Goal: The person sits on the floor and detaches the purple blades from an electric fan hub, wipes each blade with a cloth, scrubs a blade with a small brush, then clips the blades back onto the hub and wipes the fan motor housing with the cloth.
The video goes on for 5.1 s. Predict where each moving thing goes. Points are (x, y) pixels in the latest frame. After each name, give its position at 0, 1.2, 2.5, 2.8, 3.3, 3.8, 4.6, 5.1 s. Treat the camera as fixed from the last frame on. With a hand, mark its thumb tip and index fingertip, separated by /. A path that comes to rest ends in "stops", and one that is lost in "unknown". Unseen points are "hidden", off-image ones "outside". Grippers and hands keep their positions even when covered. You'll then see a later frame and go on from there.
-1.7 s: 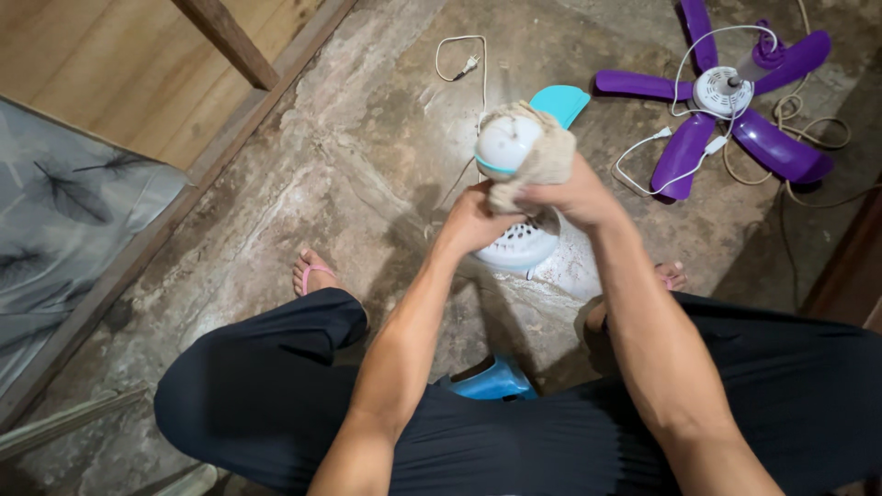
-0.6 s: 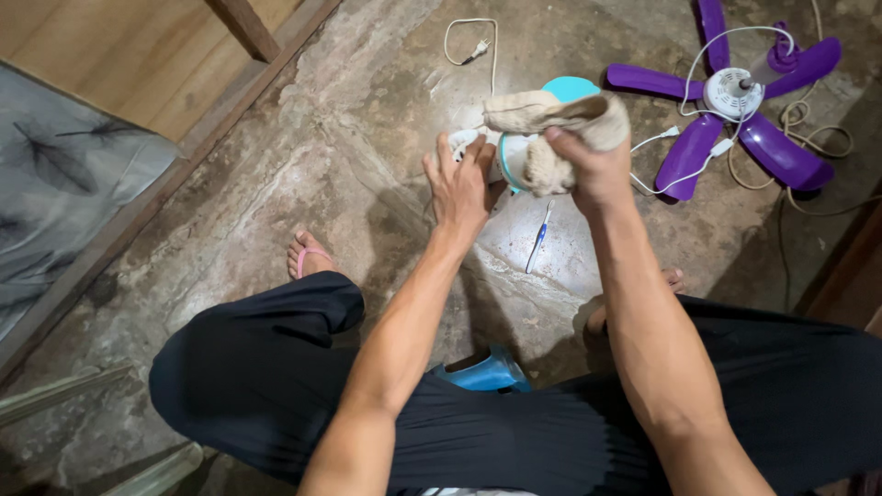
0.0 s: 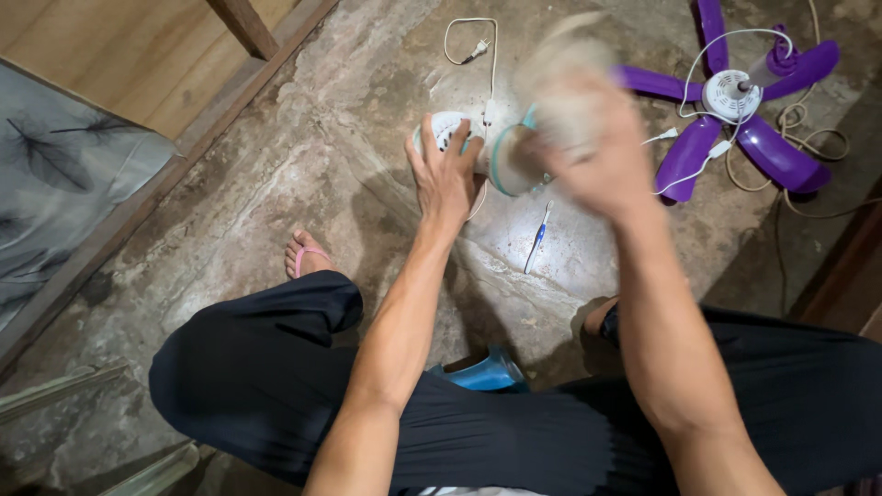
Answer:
white and teal fan motor housing: (480, 150) (462, 162) (489, 196) (493, 199) (491, 209) (503, 182) (480, 191) (490, 176)
beige cloth: (568, 99) (623, 108) (578, 157) (551, 150) (504, 137) (554, 129) (547, 139) (558, 136)
left hand: (477, 174)/(477, 141) (475, 166)/(458, 156) (505, 186)/(487, 150) (505, 188)/(493, 155) (498, 173)/(477, 143) (515, 181)/(483, 151) (495, 180)/(492, 165) (489, 178)/(482, 153)
right hand: (543, 149)/(574, 96) (684, 91)/(645, 70) (598, 127)/(601, 113) (588, 110)/(580, 107) (516, 158)/(529, 133) (555, 132)/(546, 128) (544, 141)/(562, 118) (562, 145)/(561, 133)

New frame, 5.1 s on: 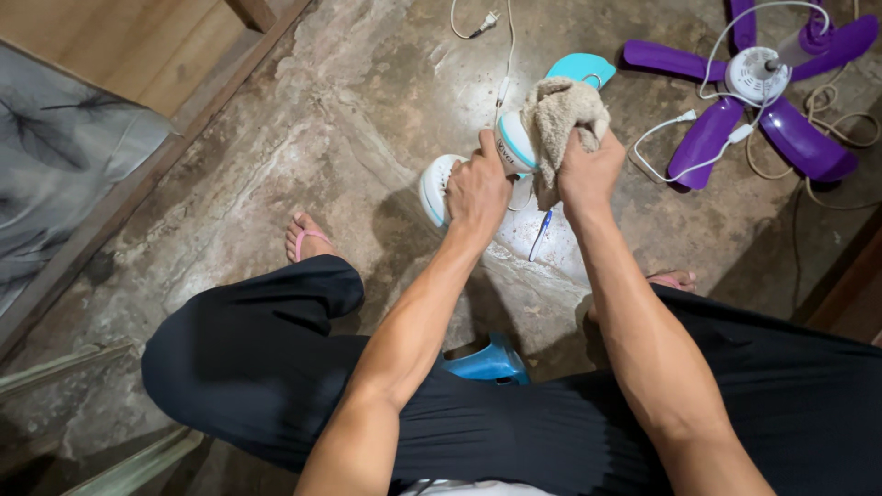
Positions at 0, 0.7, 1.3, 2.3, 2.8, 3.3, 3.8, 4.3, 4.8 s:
white and teal fan motor housing: (493, 163) (497, 145) (508, 140) (496, 117) (528, 89) (499, 86) (488, 90) (492, 82) (483, 104)
beige cloth: (565, 121) (543, 128) (574, 123) (556, 142) (599, 123) (584, 128) (564, 110) (553, 152) (543, 127)
left hand: (492, 164)/(485, 139) (517, 145)/(479, 114) (527, 137)/(499, 98) (506, 104)/(489, 68) (566, 187)/(495, 79) (533, 142)/(521, 104) (536, 152)/(513, 110) (507, 116)/(527, 100) (492, 132)/(507, 125)
right hand: (569, 131)/(568, 118) (533, 156)/(533, 120) (541, 145)/(541, 121) (549, 123)/(530, 117) (590, 118)/(582, 103) (567, 118)/(589, 81) (547, 120)/(551, 98) (510, 143)/(557, 102) (512, 117)/(554, 70)

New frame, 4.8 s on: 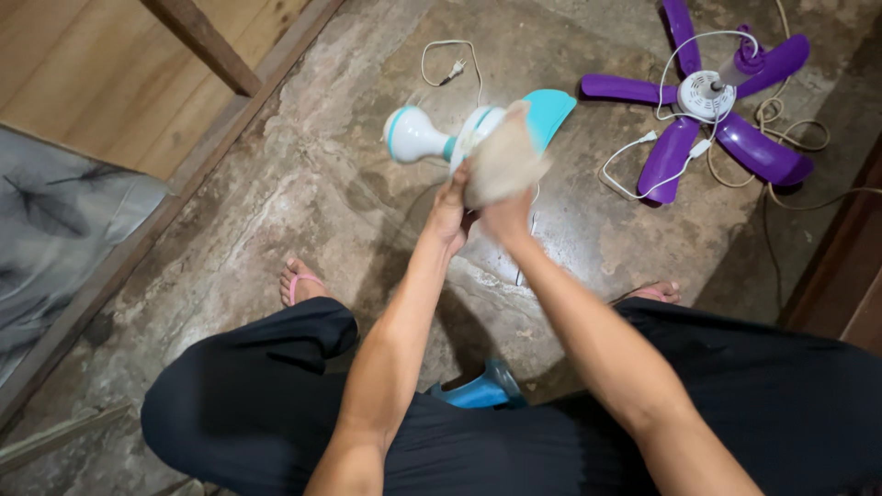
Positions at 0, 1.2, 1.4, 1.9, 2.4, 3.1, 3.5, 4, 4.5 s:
white and teal fan motor housing: (452, 145) (519, 128) (492, 137) (490, 178) (483, 174) (483, 152) (464, 127) (483, 118) (495, 134)
beige cloth: (506, 163) (548, 171) (548, 165) (557, 152) (557, 153) (554, 167) (527, 160) (530, 157) (550, 159)
left hand: (462, 170)/(477, 162) (484, 162)/(439, 134) (459, 152)/(452, 139) (448, 172)/(469, 170) (445, 170)/(466, 166) (442, 160)/(452, 148) (429, 148)/(437, 137) (447, 148)/(450, 143) (437, 137)/(457, 142)
right hand: (477, 155)/(510, 113) (538, 162)/(519, 157) (530, 163)/(522, 164) (530, 153)/(518, 161) (521, 154)/(522, 175) (526, 169)/(512, 168) (512, 173)/(503, 168) (505, 171)/(498, 179) (535, 170)/(522, 162)

